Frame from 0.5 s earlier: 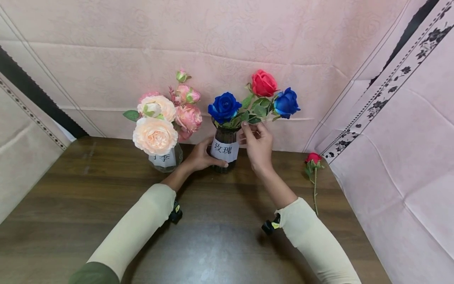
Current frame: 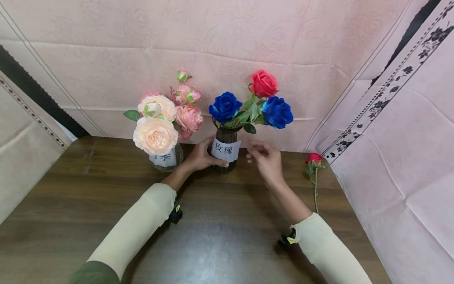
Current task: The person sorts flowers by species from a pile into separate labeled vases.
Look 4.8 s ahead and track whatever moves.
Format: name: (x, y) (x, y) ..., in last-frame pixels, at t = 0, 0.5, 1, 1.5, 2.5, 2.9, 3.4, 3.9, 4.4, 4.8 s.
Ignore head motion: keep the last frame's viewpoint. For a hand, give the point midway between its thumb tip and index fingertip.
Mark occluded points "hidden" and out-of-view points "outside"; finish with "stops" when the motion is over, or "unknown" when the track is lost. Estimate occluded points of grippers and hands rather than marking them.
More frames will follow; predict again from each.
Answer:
small red rose with leafy stem: (316, 173) (316, 173) (316, 173) (316, 173) (315, 173) (311, 166) (314, 154) (322, 151) (327, 147) (323, 137)
right hand: (248, 145) (269, 159) (291, 166) (311, 174) (307, 190) (301, 185) (296, 170) (296, 160) (295, 151) (291, 143)

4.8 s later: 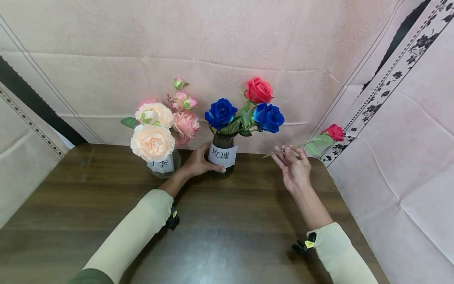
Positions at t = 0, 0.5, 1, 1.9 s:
small red rose with leafy stem: (314, 141) (297, 127) (288, 117) (281, 109)
right hand: (287, 147) (270, 137) (257, 125) (249, 125)

